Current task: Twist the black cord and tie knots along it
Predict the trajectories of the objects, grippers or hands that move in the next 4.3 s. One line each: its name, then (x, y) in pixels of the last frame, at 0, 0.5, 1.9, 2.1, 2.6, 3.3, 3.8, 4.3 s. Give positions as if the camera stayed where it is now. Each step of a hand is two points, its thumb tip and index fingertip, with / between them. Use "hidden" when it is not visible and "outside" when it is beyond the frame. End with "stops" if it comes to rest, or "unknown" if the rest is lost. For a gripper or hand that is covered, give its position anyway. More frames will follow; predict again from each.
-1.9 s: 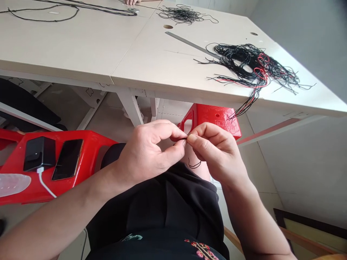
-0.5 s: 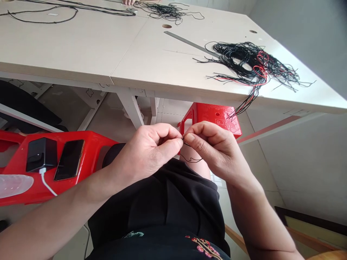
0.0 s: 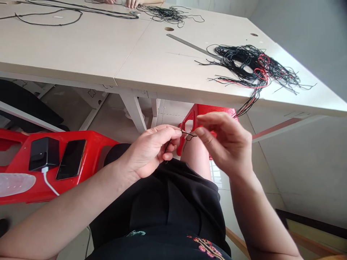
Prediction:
twisted black cord: (186, 133) (181, 133) (190, 121) (190, 112) (182, 45) (174, 54) (176, 54) (182, 45)
left hand: (182, 134)/(180, 137) (190, 128)/(185, 136) (173, 126)/(175, 125) (170, 116)/(171, 113) (160, 50)/(156, 51) (156, 54)/(157, 47) (156, 53)/(158, 48) (173, 41)/(183, 39)
right hand: (195, 128)/(195, 121) (180, 140)/(181, 126) (216, 113)/(221, 122) (221, 106)/(225, 116) (217, 51)/(222, 57) (204, 62)/(205, 62) (205, 61)/(206, 62) (194, 37)/(198, 52)

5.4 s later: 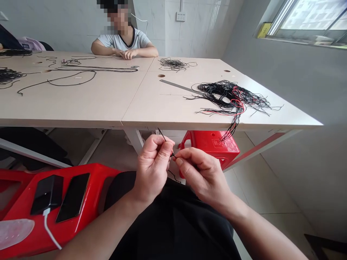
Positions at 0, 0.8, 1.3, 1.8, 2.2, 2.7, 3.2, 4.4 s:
twisted black cord: (173, 155) (182, 155) (179, 160) (183, 157) (184, 160) (184, 162) (186, 165) (188, 163)
left hand: (173, 141)/(171, 149) (185, 152)/(182, 153) (176, 161)/(182, 154) (182, 157)/(182, 157) (181, 158)/(185, 158) (183, 163)/(187, 160) (181, 168)/(181, 175) (186, 162)/(185, 172)
right hand: (178, 161)/(173, 166) (186, 161)/(185, 161) (185, 155)/(185, 166) (187, 164)/(185, 162) (185, 160)/(183, 163) (184, 164)/(194, 178) (185, 170)/(191, 182) (191, 162)/(188, 165)

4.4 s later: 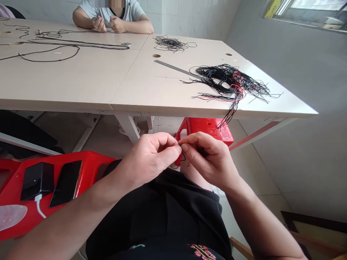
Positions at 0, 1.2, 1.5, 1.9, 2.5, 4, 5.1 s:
twisted black cord: (181, 148) (180, 146) (180, 145) (180, 148) (173, 160) (175, 150) (161, 142)
left hand: (179, 148)/(177, 158) (182, 140)/(180, 150) (184, 135)/(181, 134) (164, 123)/(167, 123) (162, 126)/(139, 148) (165, 155)/(163, 162) (122, 140)/(129, 128)
right hand: (183, 147)/(180, 151) (181, 149)/(178, 149) (178, 150)/(180, 157) (213, 143)/(206, 160) (201, 153)/(207, 171) (194, 148)/(196, 156) (203, 144)/(209, 153)

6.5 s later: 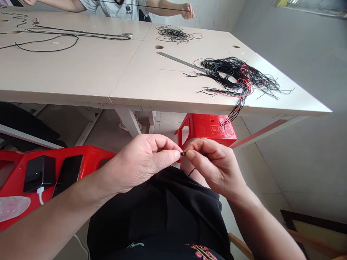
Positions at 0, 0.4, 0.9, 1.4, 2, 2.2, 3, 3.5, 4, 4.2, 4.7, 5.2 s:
twisted black cord: (182, 154) (184, 154) (184, 155) (184, 157) (186, 156) (184, 158) (172, 147) (177, 157) (176, 166) (179, 166) (176, 153) (180, 144)
left hand: (184, 154)/(179, 161) (183, 156)/(177, 162) (183, 154)/(180, 161) (181, 159)/(177, 164) (182, 155)/(180, 164) (181, 162)/(178, 166) (152, 149)/(149, 151) (177, 157)/(172, 163) (173, 162)/(169, 170) (178, 162)/(171, 170) (174, 153)/(174, 157) (163, 144)/(159, 150)
right hand: (186, 151)/(188, 163) (185, 157)/(184, 154) (189, 157)/(187, 161) (187, 159)/(184, 156) (186, 156)/(189, 164) (189, 158)/(193, 167) (207, 150)/(202, 149) (178, 164)/(172, 149) (178, 166)/(181, 171) (182, 163)/(187, 171) (178, 154)/(179, 159) (209, 147)/(210, 150)

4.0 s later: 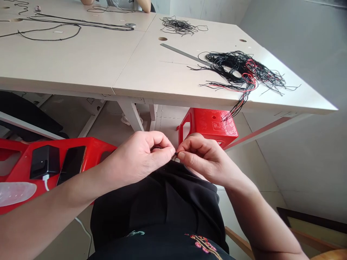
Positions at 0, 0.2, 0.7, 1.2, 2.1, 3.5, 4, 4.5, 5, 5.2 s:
twisted black cord: (176, 155) (179, 156) (176, 144) (180, 136) (181, 145) (184, 138) (173, 135) (179, 138) (181, 136) (182, 137)
left hand: (173, 151)/(169, 160) (178, 151)/(171, 159) (174, 143)/(174, 147) (164, 134)/(159, 140) (178, 146)/(175, 151) (180, 129)/(176, 139) (173, 123)/(169, 131) (184, 133)/(180, 137) (185, 134)/(183, 137) (187, 138)/(185, 136)
right hand: (178, 155)/(180, 160) (182, 153)/(187, 161) (178, 145)/(179, 150) (209, 141)/(210, 143) (183, 148)/(182, 144) (183, 139)/(182, 116) (174, 151)/(171, 151) (181, 135)/(182, 139) (183, 132)/(184, 137) (184, 132)/(182, 136)

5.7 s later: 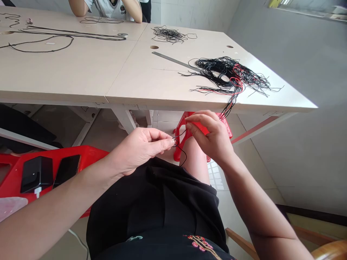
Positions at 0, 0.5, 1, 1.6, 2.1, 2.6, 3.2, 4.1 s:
twisted black cord: (177, 141) (176, 143) (175, 146) (174, 137) (172, 134) (171, 132) (172, 135) (177, 137)
left hand: (179, 144)/(175, 145) (181, 145)/(177, 144) (182, 148)/(181, 143) (174, 140)/(172, 142) (170, 133)/(167, 137) (171, 132)/(167, 136) (172, 136)/(167, 140) (177, 137)/(173, 139)
right hand: (188, 126)/(186, 128) (179, 139)/(172, 136) (179, 139)/(170, 142) (180, 143)/(176, 143) (193, 139)/(188, 141) (191, 143)/(191, 148) (194, 140)/(191, 144) (177, 139)/(177, 139)

